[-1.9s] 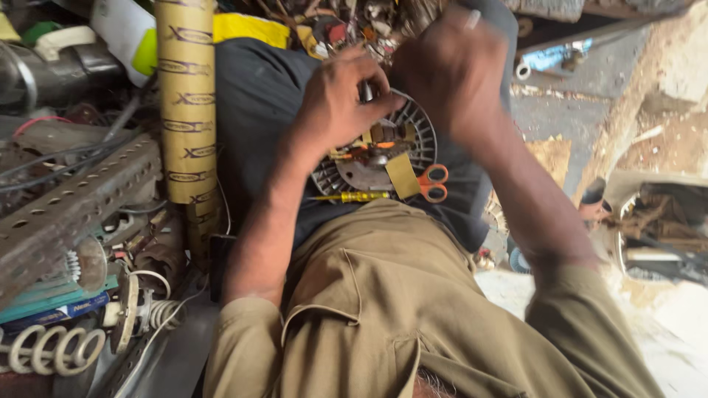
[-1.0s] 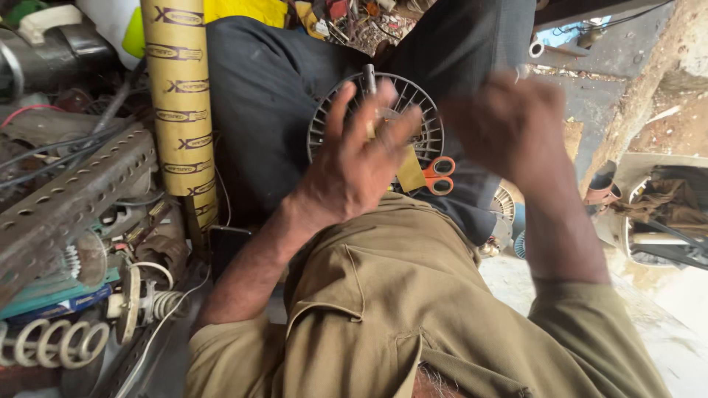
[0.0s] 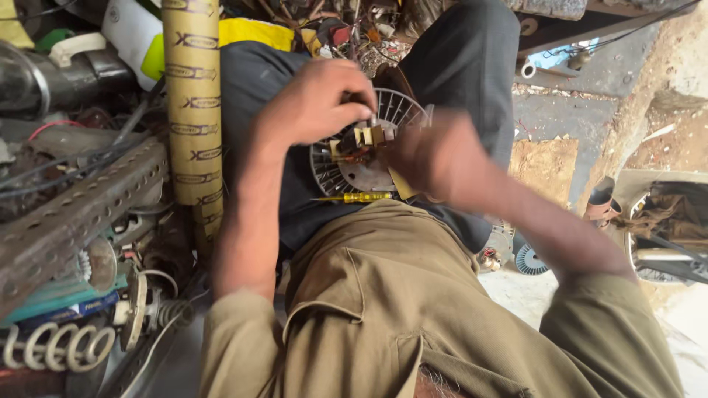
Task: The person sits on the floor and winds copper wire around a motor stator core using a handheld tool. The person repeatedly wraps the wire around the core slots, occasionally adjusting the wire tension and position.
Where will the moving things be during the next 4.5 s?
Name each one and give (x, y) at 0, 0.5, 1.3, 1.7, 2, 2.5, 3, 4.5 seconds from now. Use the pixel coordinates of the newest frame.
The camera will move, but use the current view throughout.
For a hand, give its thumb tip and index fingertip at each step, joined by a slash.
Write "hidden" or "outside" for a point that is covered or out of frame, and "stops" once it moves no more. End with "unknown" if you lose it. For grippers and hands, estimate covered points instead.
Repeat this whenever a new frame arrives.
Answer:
thin copper wire: (383, 155) (392, 72) (422, 90) (400, 84) (405, 171) (386, 110) (392, 115) (369, 80)
left hand: (382, 117)/(384, 107) (405, 93)/(380, 82) (388, 90)/(389, 85) (390, 116)/(390, 102) (368, 166)/(381, 154) (393, 182)/(395, 160) (408, 175)/(424, 161) (363, 100)/(357, 97)
right hand: (397, 163)/(401, 158) (407, 89)/(407, 85) (419, 195)/(419, 191) (405, 128)/(420, 114) (410, 196)/(412, 190) (381, 133)/(379, 126) (388, 132)/(389, 122) (373, 75)/(383, 69)

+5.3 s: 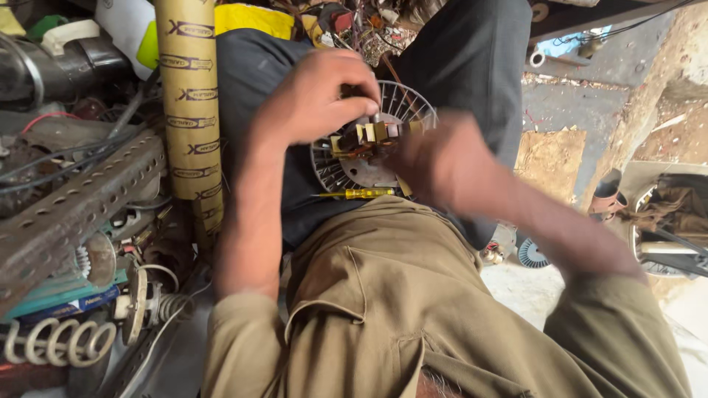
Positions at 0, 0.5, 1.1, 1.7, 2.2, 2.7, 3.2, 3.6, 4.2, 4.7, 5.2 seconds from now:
thin copper wire: (396, 80) (400, 84) (402, 73) (447, 79) (465, 87) (493, 94) (488, 91) (470, 78) (408, 107) (400, 105) (401, 46)
left hand: (403, 89)/(396, 81) (409, 91)/(398, 81) (404, 90)/(389, 78) (402, 113)/(399, 111) (401, 122)/(398, 119) (423, 139)/(413, 141) (414, 134)/(408, 136) (406, 152)/(391, 157) (395, 94)/(397, 87) (401, 93)/(395, 83) (407, 82)/(391, 77)
right hand: (413, 158)/(427, 153) (412, 96)/(425, 94) (411, 85)/(419, 83) (466, 93)/(486, 84) (476, 91)/(492, 78) (503, 92)/(517, 72) (502, 92)/(517, 75) (483, 79)/(495, 70) (420, 187)/(419, 181) (397, 116)/(407, 119) (411, 69)/(419, 66)

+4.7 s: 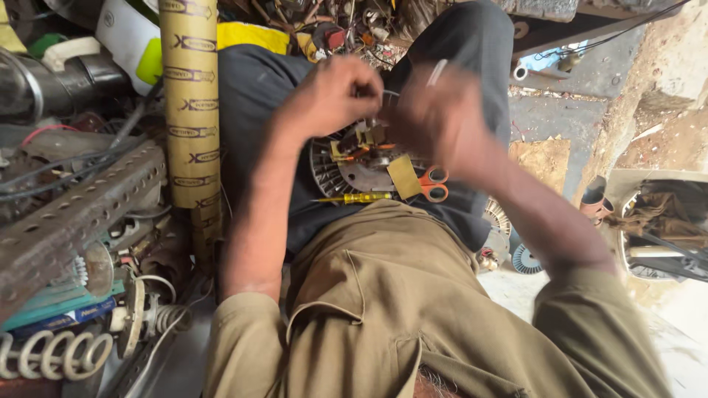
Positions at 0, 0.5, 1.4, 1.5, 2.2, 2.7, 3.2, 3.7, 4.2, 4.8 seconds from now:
thin copper wire: (392, 113) (392, 58) (436, 149) (406, 112) (387, 95) (404, 107) (436, 122) (396, 102) (396, 83) (397, 84)
left hand: (393, 102)/(387, 92) (398, 91)/(383, 87) (376, 153)/(381, 140) (381, 169)/(384, 156) (381, 114)/(374, 116) (382, 156)/(379, 154) (380, 148)/(375, 143) (384, 114)/(378, 108) (392, 104)/(388, 100) (395, 97)/(392, 87)
right hand: (390, 124)/(399, 126) (402, 80)/(410, 77) (415, 157)/(417, 151) (413, 111)/(417, 105) (409, 86)/(413, 80) (410, 108)/(417, 99) (441, 135)/(440, 127) (413, 193)/(420, 191) (400, 163)/(403, 161) (403, 163)/(408, 158)

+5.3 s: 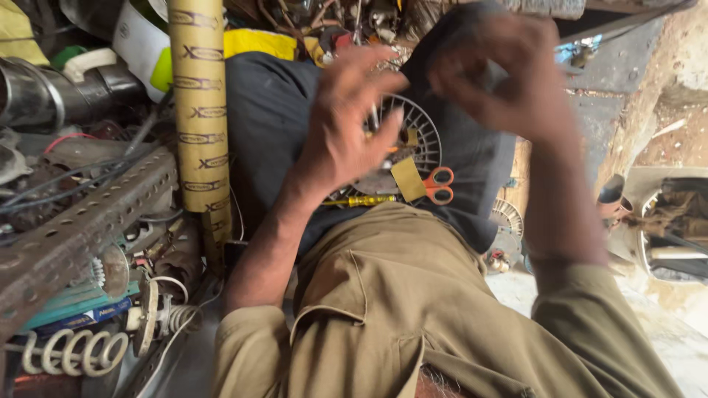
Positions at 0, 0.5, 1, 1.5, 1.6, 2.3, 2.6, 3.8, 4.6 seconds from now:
thin copper wire: (431, 80) (405, 44) (401, 90) (422, 112) (403, 97) (392, 68) (414, 170) (394, 145) hidden
motor stator core with shaft: (385, 142) (385, 142) (385, 142) (385, 142) (385, 142) (385, 142) (385, 142) (388, 133) (422, 138)
left hand: (393, 115)/(395, 98) (410, 97)/(395, 88) (392, 139)/(386, 135) (378, 161)/(375, 155) (385, 140)/(385, 136) (398, 98)/(386, 94) (365, 129)/(361, 128) (383, 149)/(359, 102) (392, 155)/(381, 116)
right hand: (439, 84)/(448, 83) (417, 54)/(418, 46) (406, 92)/(411, 81) (424, 119)/(427, 118) (412, 93)/(419, 88) (397, 81)/(407, 77) (417, 186)/(421, 179) (418, 150)/(417, 112) (416, 158)/(428, 129)

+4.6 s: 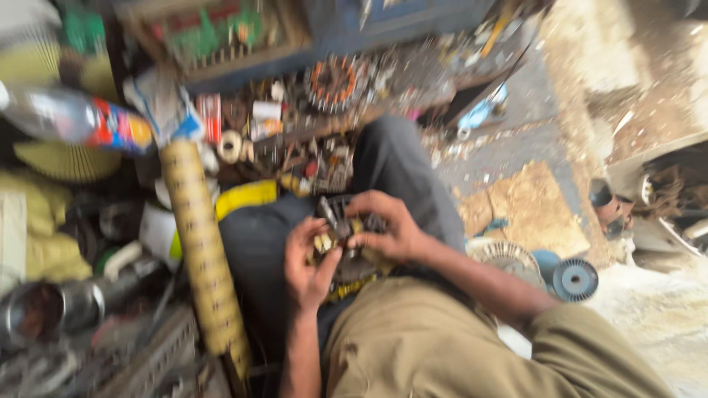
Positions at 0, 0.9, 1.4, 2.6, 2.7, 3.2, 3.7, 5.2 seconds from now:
thin copper wire: hidden hidden hidden (352, 160) (376, 245) (336, 179) (384, 248) (342, 181)
motor stator core with shaft: (336, 234) (363, 250) (373, 247) (355, 228) stops
left hand: (338, 248)/(314, 224) (359, 263)/(355, 258) (365, 255)/(362, 250) (352, 208)/(353, 195) (334, 202)/(333, 197) (347, 244)/(341, 248) (327, 228)/(322, 223) (328, 198)/(320, 198)
right hand: (355, 244)/(355, 219) (374, 261)/(372, 248) (380, 246)/(377, 240) (374, 233)/(377, 221) (395, 251)/(381, 245) (341, 180)/(345, 171) (389, 249)/(390, 240) (359, 188)/(357, 183)

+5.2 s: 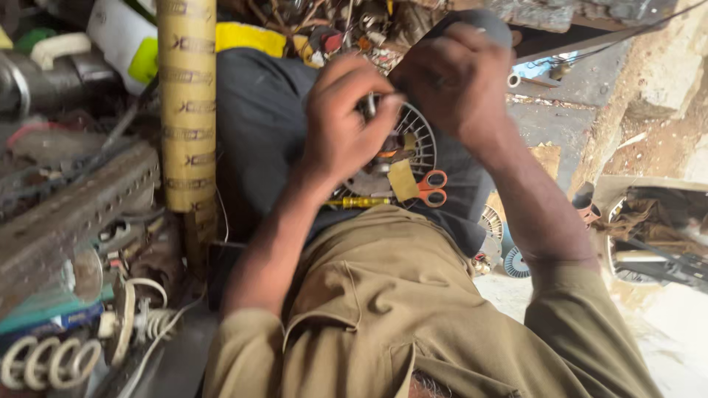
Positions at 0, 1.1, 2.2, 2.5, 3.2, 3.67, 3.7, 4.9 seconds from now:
thin copper wire: (396, 80) (393, 91) (414, 117) (407, 106) (395, 101) (396, 95) (389, 130) (384, 152)
left hand: (389, 89)/(380, 85) (383, 130)/(381, 131) (392, 171)/(389, 164) (393, 107)/(391, 99) (385, 105)/(383, 104) (396, 111)/(388, 101) (394, 118)/(390, 107) (393, 124)/(391, 116)
right hand: (410, 97)/(412, 91) (402, 91)/(406, 82) (418, 124)/(417, 115) (403, 131)/(412, 112) (412, 190)/(419, 184) (403, 115)/(407, 111) (400, 137)/(403, 133) (391, 157)/(398, 164)

